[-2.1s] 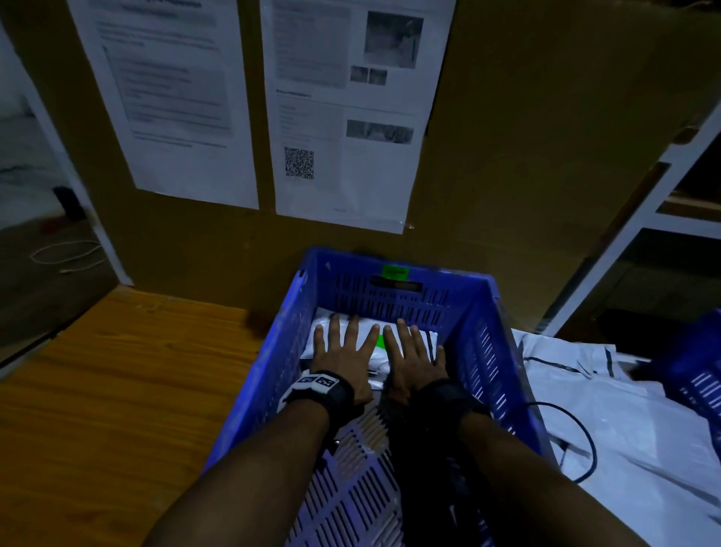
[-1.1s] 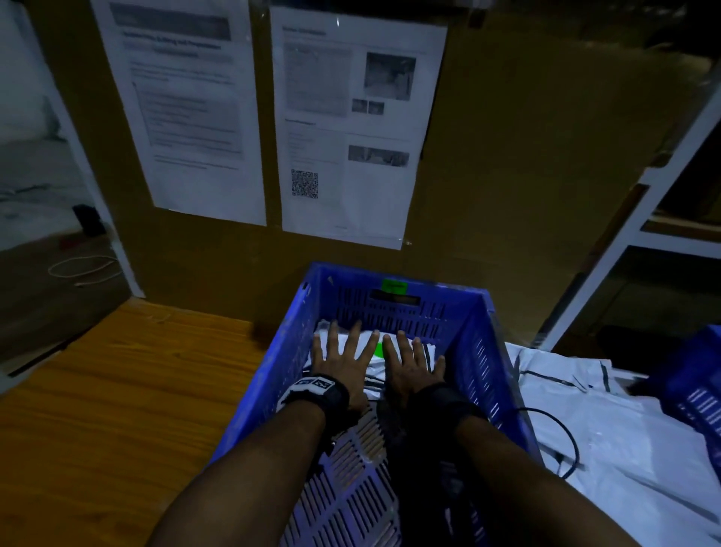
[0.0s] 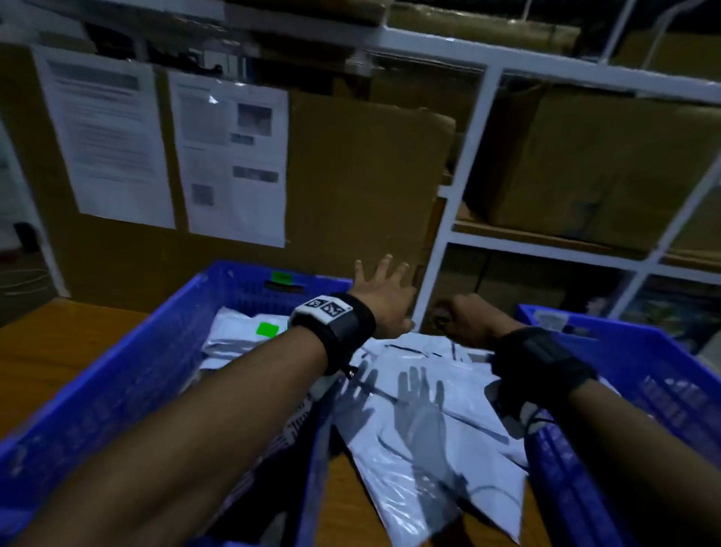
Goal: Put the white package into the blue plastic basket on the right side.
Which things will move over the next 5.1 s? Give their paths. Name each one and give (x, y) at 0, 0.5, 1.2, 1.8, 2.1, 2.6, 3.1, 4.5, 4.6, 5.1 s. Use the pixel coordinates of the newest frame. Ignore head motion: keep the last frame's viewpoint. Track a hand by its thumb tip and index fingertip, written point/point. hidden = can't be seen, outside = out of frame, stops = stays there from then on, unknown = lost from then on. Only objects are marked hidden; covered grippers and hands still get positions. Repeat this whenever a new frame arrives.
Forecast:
white package with barcode label: (434, 406) (434, 406) (444, 394) (489, 344) (519, 315) (654, 330) (667, 350) (572, 376) stops
left hand: (410, 321)/(406, 293) (441, 402)/(434, 365) (422, 443)/(431, 410) (432, 377)/(425, 314) (472, 369)/(475, 312) (623, 340)/(660, 288) (672, 377)/(680, 315) (574, 394)/(565, 356) (588, 399)/(566, 363) (594, 393)/(564, 367)
right hand: (436, 326)/(437, 324) (444, 449)/(447, 391) (450, 450)/(453, 429) (519, 335)/(527, 353) (558, 303)/(559, 320) (713, 306)/(706, 326) (718, 353)/(716, 334) (593, 392)/(584, 363) (587, 392)/(578, 364) (594, 393)/(579, 371)

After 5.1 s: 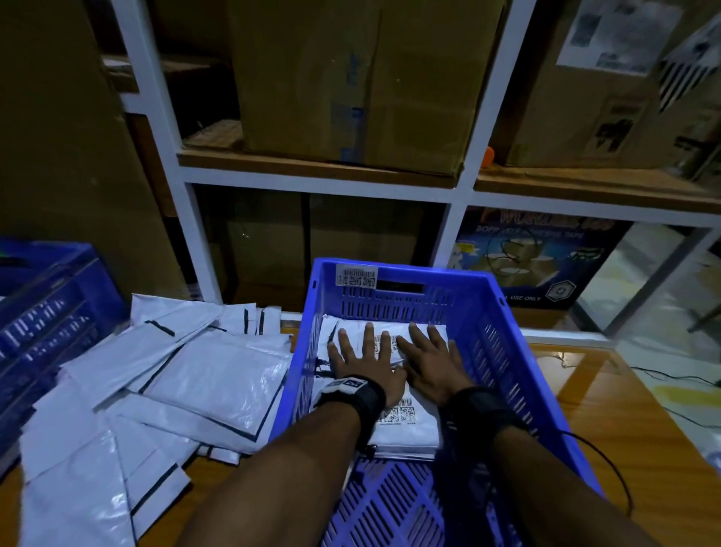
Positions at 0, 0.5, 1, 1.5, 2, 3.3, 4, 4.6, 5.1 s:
left hand: (403, 362)/(383, 331) (383, 374)/(384, 335) (390, 367)/(384, 334) (403, 383)/(384, 341) (395, 473)/(368, 392) (362, 434)/(374, 380) (364, 428)/(372, 374) (407, 401)/(398, 337) (322, 320)/(320, 231)
right hand: (404, 362)/(399, 335) (380, 360)/(396, 338) (386, 363)/(394, 339) (396, 360)/(395, 339) (407, 448)/(406, 386) (422, 436)/(410, 390) (414, 431)/(413, 383) (416, 388)/(422, 343) (363, 322)/(379, 247)

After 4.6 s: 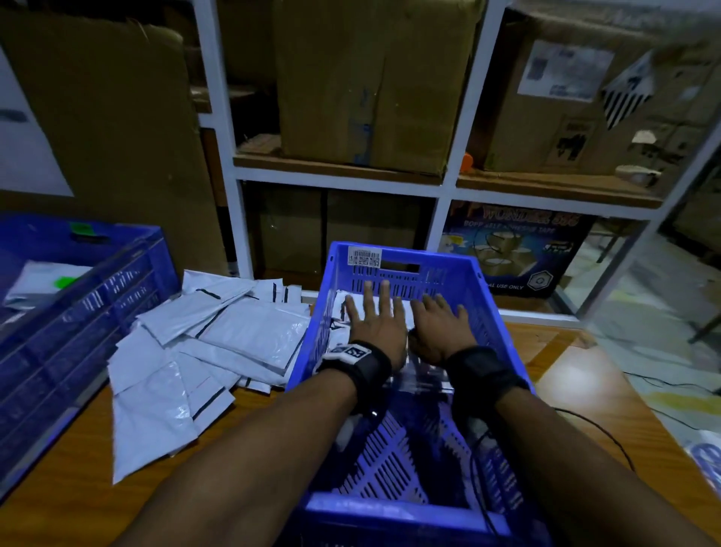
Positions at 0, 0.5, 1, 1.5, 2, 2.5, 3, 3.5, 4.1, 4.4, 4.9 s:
white package with barcode label: (256, 330) (256, 330) (256, 330) (256, 330) (243, 328) (209, 259) (194, 257) (331, 256) (453, 277) (430, 292) (396, 321)
left hand: (401, 341)/(395, 295) (340, 261)/(341, 202) (180, 269)/(180, 215) (163, 324)/(174, 280) (178, 336)/(189, 288) (171, 307)/(141, 238) (166, 301)/(151, 233) (287, 263)/(307, 186) (414, 260)/(450, 203) (401, 290)/(408, 236) (378, 323)/(376, 288)
right hand: (408, 331)/(414, 301) (367, 260)/(379, 213) (188, 265)/(202, 212) (211, 337)/(225, 307) (218, 337)/(235, 319) (218, 252)/(239, 269) (207, 234)/(227, 253) (361, 222)/(378, 236) (466, 240)/(475, 253) (417, 329)/(435, 253) (410, 344)/(410, 305)

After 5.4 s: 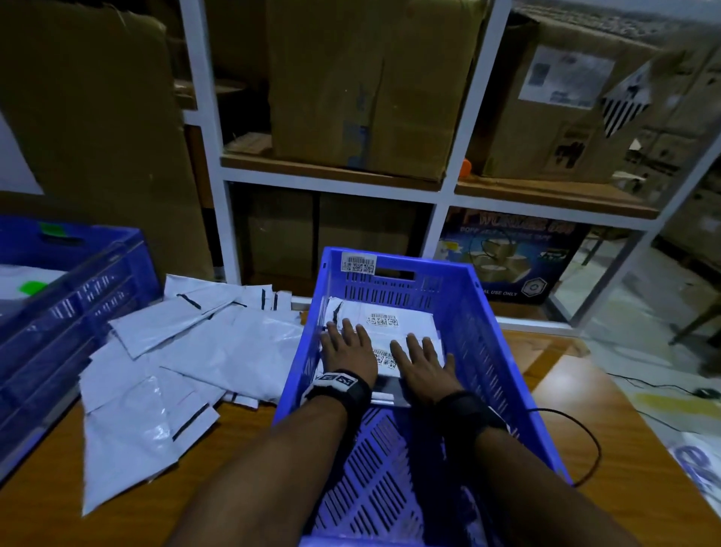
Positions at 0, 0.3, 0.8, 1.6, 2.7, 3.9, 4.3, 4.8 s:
white package with barcode label and black stripe: (234, 352) (234, 352) (234, 352) (234, 352) (234, 352) (234, 352) (213, 345) (208, 288)
left hand: (359, 359)/(353, 324) (384, 408)/(375, 342) (390, 426)/(377, 349) (385, 429)/(376, 342) (216, 249)/(210, 189) (175, 350)/(181, 290) (161, 335)/(182, 314) (153, 307)/(117, 242)
right hand: (411, 380)/(395, 343) (388, 387)/(393, 347) (383, 408)/(389, 351) (395, 409)/(394, 343) (244, 222)/(254, 188) (205, 384)/(223, 346) (176, 361)/(190, 341) (199, 264)/(224, 273)

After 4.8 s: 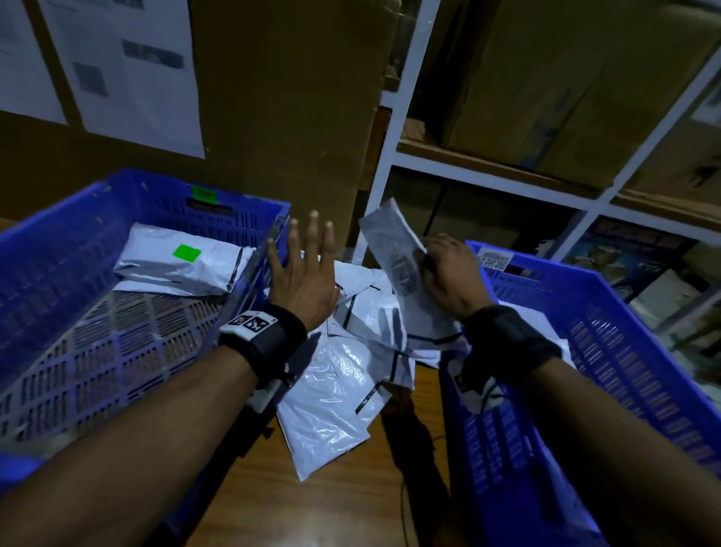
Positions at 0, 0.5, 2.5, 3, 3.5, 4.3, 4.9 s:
white package with barcode label and black stripe: (408, 276) (444, 253) (562, 430) (543, 429) (558, 426) (555, 426) (559, 431)
left hand: (345, 289)/(324, 222) (378, 299)/(380, 240) (529, 397)/(517, 370) (543, 466)/(529, 403) (558, 472)/(532, 411) (577, 495)/(542, 410) (568, 493)/(539, 418)
right hand: (419, 255)/(420, 263) (460, 227)/(454, 218) (587, 408)/(571, 388) (553, 431)/(551, 419) (573, 452)/(544, 411) (575, 483)/(541, 419) (570, 475)/(545, 416)

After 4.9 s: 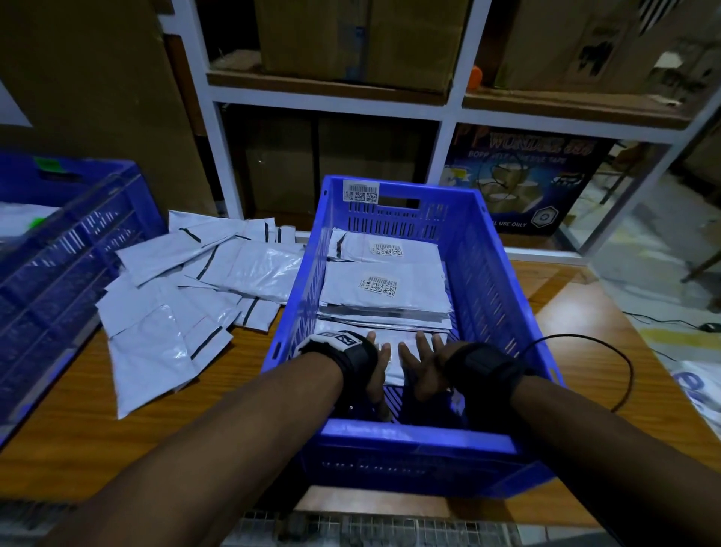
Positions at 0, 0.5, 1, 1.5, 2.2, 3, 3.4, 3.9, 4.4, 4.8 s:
white package with barcode label: (176, 248) (176, 248) (176, 248) hidden hidden (188, 245) (164, 239) (150, 218) (162, 232) (160, 235)
left hand: (386, 413)/(384, 346) (387, 405)/(382, 344) (412, 298)/(406, 232) (285, 190)/(281, 103) (144, 256)/(145, 200) (149, 261)/(148, 209) (125, 231)/(137, 222) (105, 194)/(97, 159) (119, 204)/(115, 207) (111, 205)/(118, 182)
right hand: (407, 397)/(405, 345) (410, 395)/(404, 345) (410, 284)/(414, 238) (315, 182)/(328, 128) (161, 241)/(181, 220) (179, 254)/(181, 234) (163, 226)/(168, 221) (177, 199)/(187, 203) (165, 207)/(195, 214) (158, 208)/(171, 222)

